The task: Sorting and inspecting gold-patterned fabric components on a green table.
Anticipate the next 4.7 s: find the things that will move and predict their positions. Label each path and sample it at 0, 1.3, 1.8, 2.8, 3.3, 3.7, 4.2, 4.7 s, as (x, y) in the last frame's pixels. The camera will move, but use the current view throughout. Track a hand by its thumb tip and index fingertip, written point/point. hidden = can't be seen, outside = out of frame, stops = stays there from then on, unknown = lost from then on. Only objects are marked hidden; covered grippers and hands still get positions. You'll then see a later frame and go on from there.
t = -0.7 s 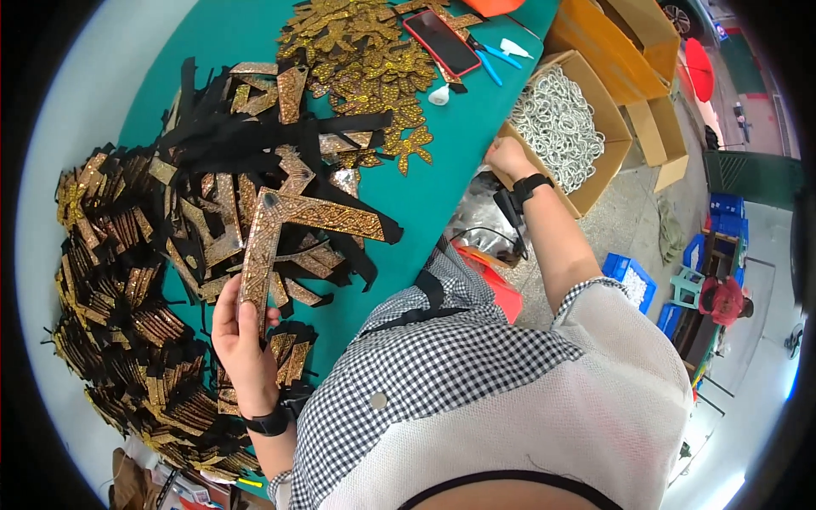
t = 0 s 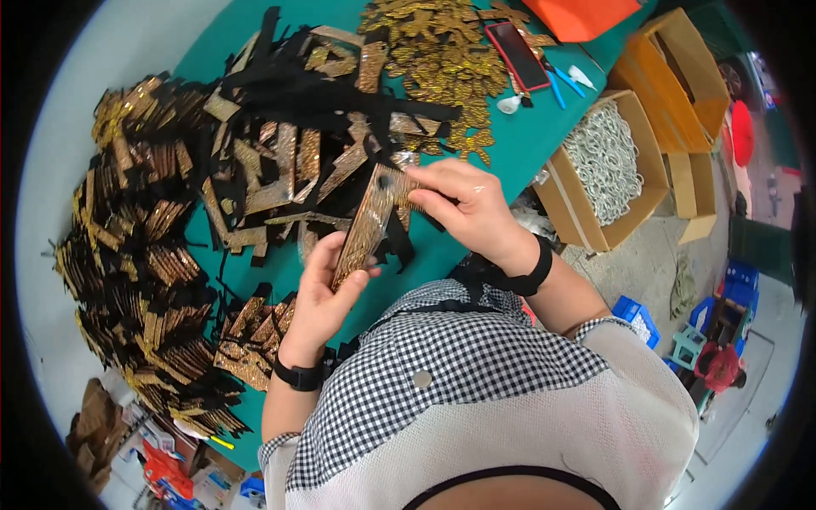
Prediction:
gold-patterned V-shaped fabric piece: (381, 198) (311, 345) (308, 346) hidden hidden hidden hidden hidden
gold-patterned V-shaped fabric piece: hidden hidden hidden (301, 225) (327, 228) (280, 313) (258, 318) (258, 337)
gold-patterned V-shaped fabric piece: hidden hidden hidden hidden hidden (334, 179) (333, 230) (335, 202)
left hand: (363, 270)/(355, 232) (319, 362)/(308, 365) (313, 355)/(267, 370) (312, 239)/(292, 205) (344, 237)/(355, 232) (290, 322)/(284, 320) (270, 322)/(271, 329) (367, 243)/(356, 224)
right hand: (418, 205)/(416, 179) (558, 160)/(562, 170) (560, 152)/(567, 150) (341, 222)/(346, 208) (357, 224)/(357, 215) (355, 171)/(341, 151) (360, 220)/(325, 206) (391, 251)/(372, 246)

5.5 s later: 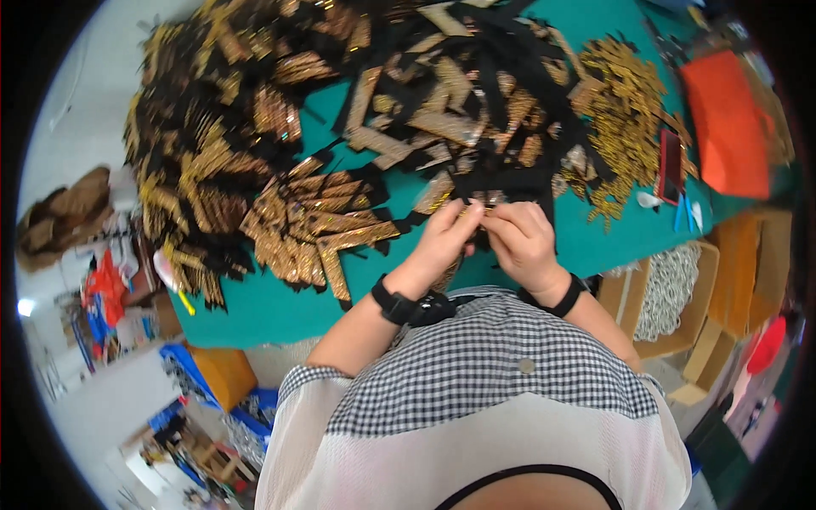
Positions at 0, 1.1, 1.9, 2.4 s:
gold-patterned V-shaped fabric piece: hidden hidden (479, 171) (423, 212)
left hand: (478, 209)/(484, 210) (414, 230)/(413, 220) (487, 206)/(489, 201) (411, 230)/(405, 213)
right hand: (492, 229)/(490, 221) (630, 268)/(625, 271) (507, 205)/(524, 167) (497, 196)/(494, 169)

